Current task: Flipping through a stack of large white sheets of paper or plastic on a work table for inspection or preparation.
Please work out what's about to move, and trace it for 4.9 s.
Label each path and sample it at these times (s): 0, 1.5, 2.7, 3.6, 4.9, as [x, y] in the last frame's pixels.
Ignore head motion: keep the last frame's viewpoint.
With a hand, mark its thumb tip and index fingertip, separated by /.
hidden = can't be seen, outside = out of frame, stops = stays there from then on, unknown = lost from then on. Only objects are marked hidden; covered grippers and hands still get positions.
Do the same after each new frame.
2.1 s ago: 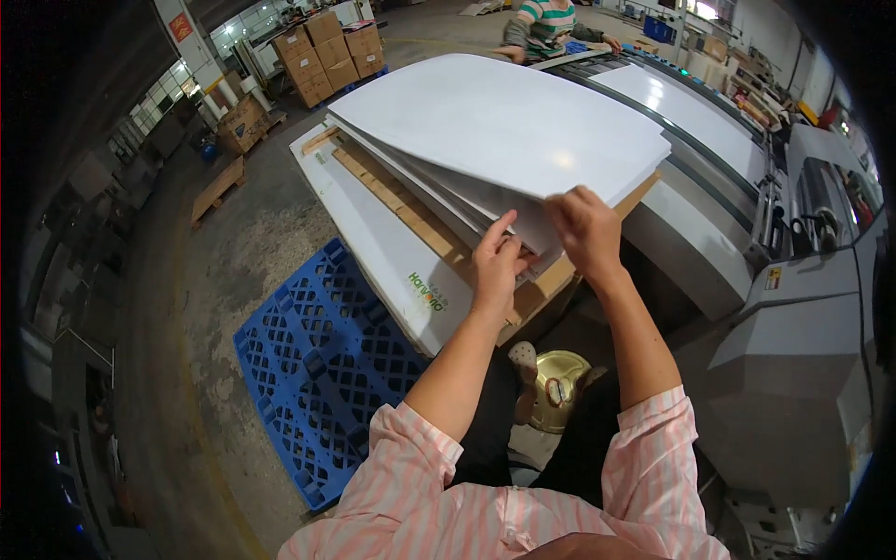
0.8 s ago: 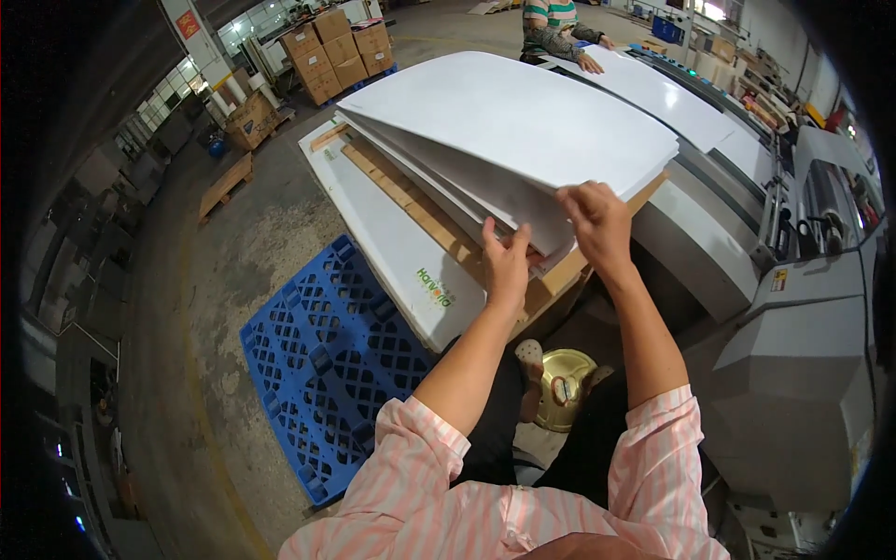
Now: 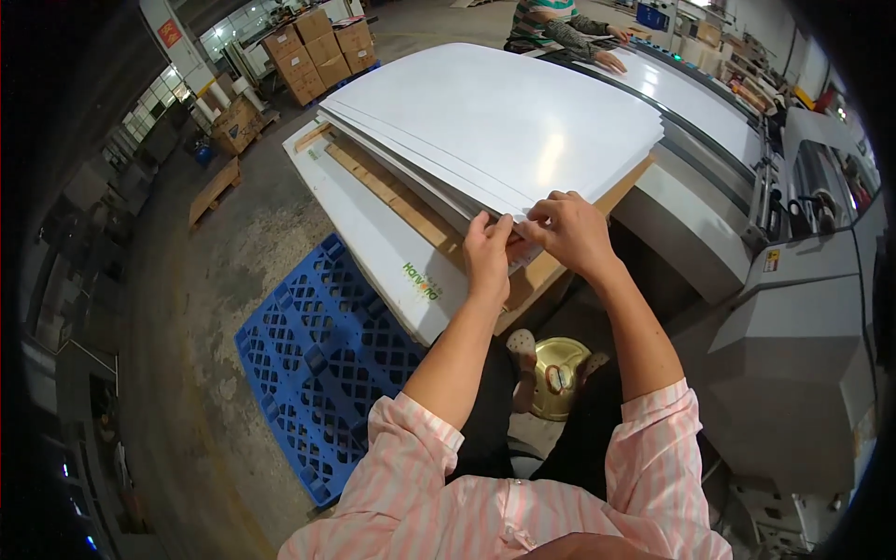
left hand: [508, 219]/[493, 210] [506, 216]/[516, 215] [518, 217]/[526, 234] [508, 217]/[520, 217] [515, 220]/[526, 233]
right hand: [530, 222]/[539, 221] [540, 208]/[551, 214] [550, 192]/[555, 188] [528, 218]/[540, 218] [561, 163]/[545, 162]

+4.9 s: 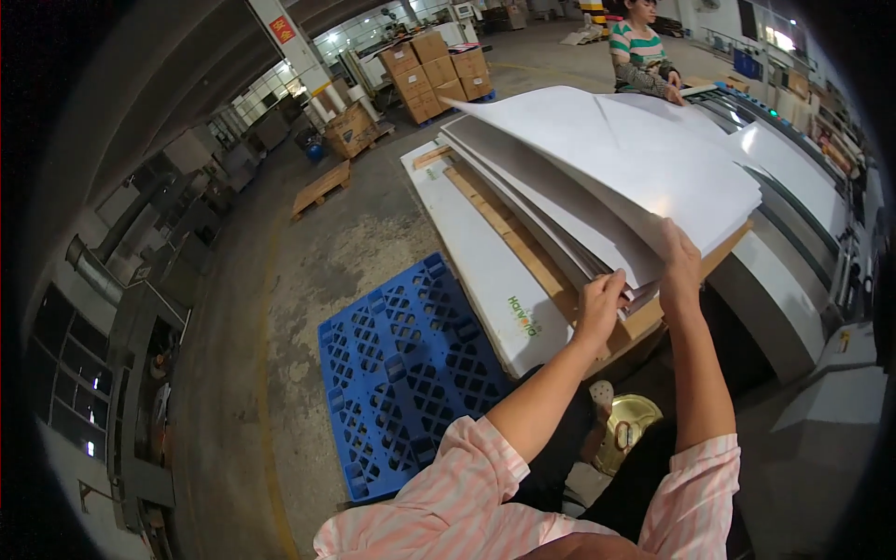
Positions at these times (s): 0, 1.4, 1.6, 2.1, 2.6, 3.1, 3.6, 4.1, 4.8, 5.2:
left hand: [620, 272]/[628, 287] [590, 259]/[608, 265] [598, 264]/[610, 264] [615, 277]/[602, 259] [614, 273]/[620, 274] [613, 268]/[623, 270] [612, 268]/[621, 272] [617, 276]/[624, 287] [626, 280]/[631, 287] [621, 276]/[623, 263]
right hand: [668, 223]/[653, 220] [629, 269]/[629, 266] [626, 271]/[632, 270] [638, 266]/[640, 255] [655, 227]/[651, 222] [635, 259]/[640, 262] [629, 272]/[636, 268] [637, 262]/[638, 238] [640, 258]/[635, 250] [647, 235]/[637, 243]

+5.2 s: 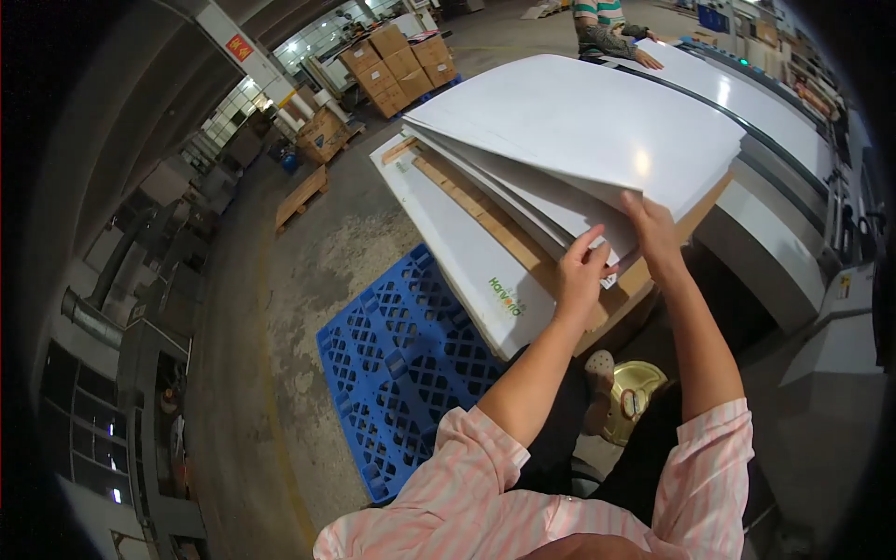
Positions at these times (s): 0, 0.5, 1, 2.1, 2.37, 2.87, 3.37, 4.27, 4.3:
left hand: [603, 243]/[604, 230] [583, 236]/[556, 224] [591, 233]/[580, 225] [591, 238]/[581, 227] [593, 237]/[579, 227] [591, 232]/[589, 222] [596, 247]/[594, 228] [589, 239]/[574, 226] [589, 238]/[575, 226]
right hand: [625, 198]/[616, 207] [622, 228]/[611, 214] [626, 236]/[617, 220] [636, 241]/[618, 223] [630, 243]/[622, 229] [616, 227]/[626, 223] [627, 203]/[619, 201] [635, 245]/[618, 224] [636, 245]/[619, 225]

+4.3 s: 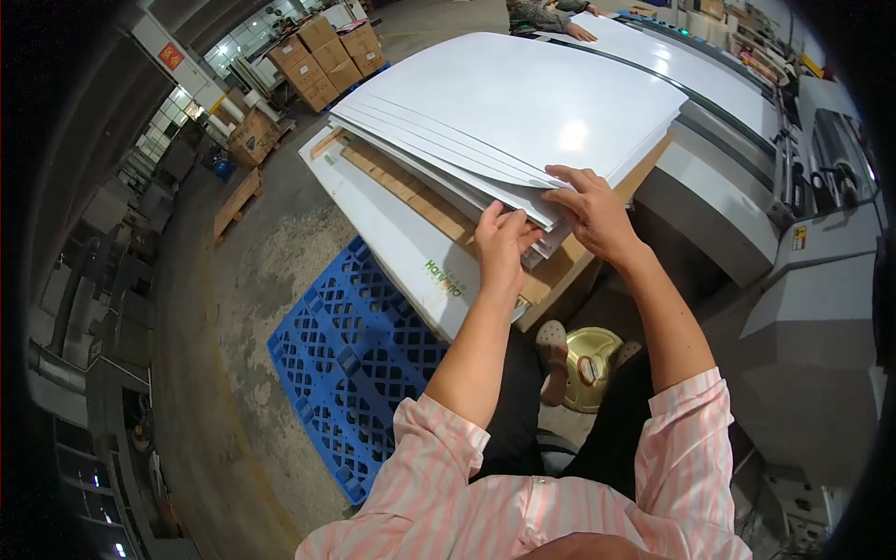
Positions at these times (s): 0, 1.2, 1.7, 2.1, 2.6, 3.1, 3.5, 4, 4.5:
stack of large glossy white sheets: [511, 118] [492, 116] [496, 111] [502, 114] [509, 116] [508, 115] [506, 107] [510, 115] [519, 108]
left hand: [519, 211]/[504, 200] [528, 203]/[538, 211] [530, 209]/[539, 215] [517, 205]/[527, 203] [514, 206]/[524, 202] [527, 212]/[535, 214] [531, 214]/[540, 225] [534, 217]/[537, 221] [539, 223]/[528, 203]
right hand: [569, 212]/[549, 194] [559, 195]/[553, 177] [562, 166]/[556, 164] [557, 211]/[539, 187] [540, 207]/[545, 203] [548, 190]/[552, 176] [563, 155]/[552, 162] [539, 197]/[536, 190] [566, 153]/[551, 155]

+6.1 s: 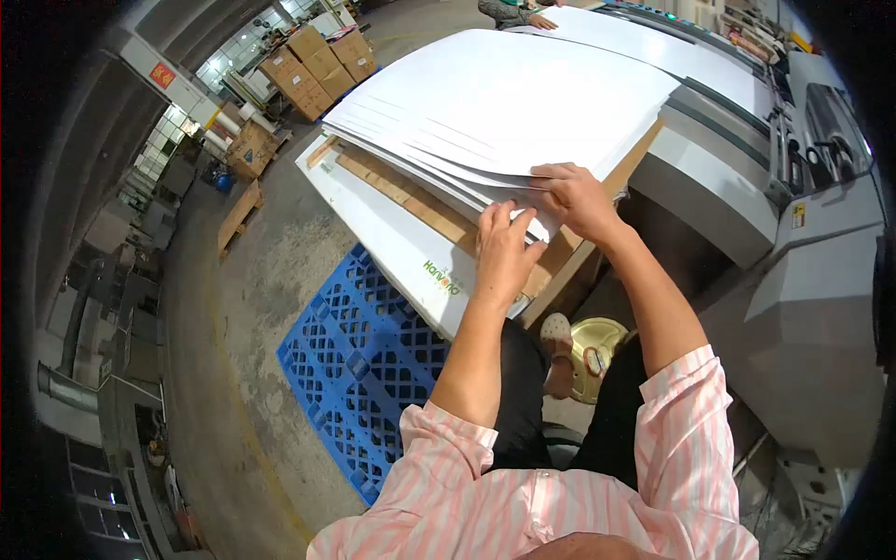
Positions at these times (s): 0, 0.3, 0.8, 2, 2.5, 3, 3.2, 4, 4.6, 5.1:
stack of large glossy white sheets: [504, 112] [501, 108] [499, 111] [497, 99] [493, 108] [526, 91] [531, 107] stops
left hand: [541, 247]/[530, 214] [534, 246]/[525, 217] [529, 217]/[492, 188] [517, 208]/[520, 213] [525, 209]/[530, 211] [506, 212]/[518, 203] [490, 198]/[505, 201] [492, 186]/[500, 190] [474, 177]/[479, 187] [472, 181]/[480, 192]
right hand: [546, 195]/[533, 187] [542, 197]/[521, 180] [526, 204]/[528, 191] [542, 144]/[534, 155] [534, 193]/[527, 179] [530, 161]/[523, 152] [520, 207]/[520, 196] [651, 244]/[652, 237] [720, 226]/[714, 223] [721, 205]/[709, 213]

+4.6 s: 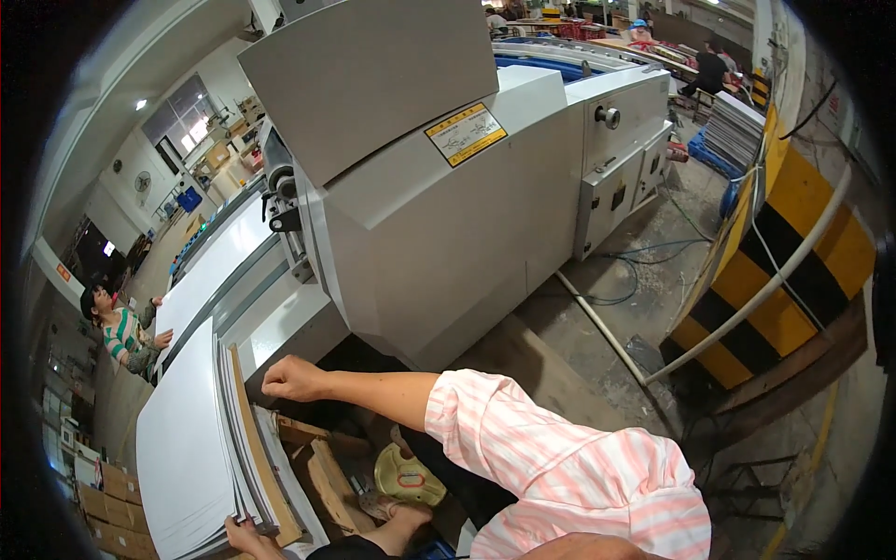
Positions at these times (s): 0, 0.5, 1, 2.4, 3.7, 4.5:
right hand: [268, 389]/[270, 387] [256, 381]/[263, 388] [242, 377]/[244, 387] [250, 410]/[251, 418] [252, 403]/[253, 410] [253, 400]/[255, 408]

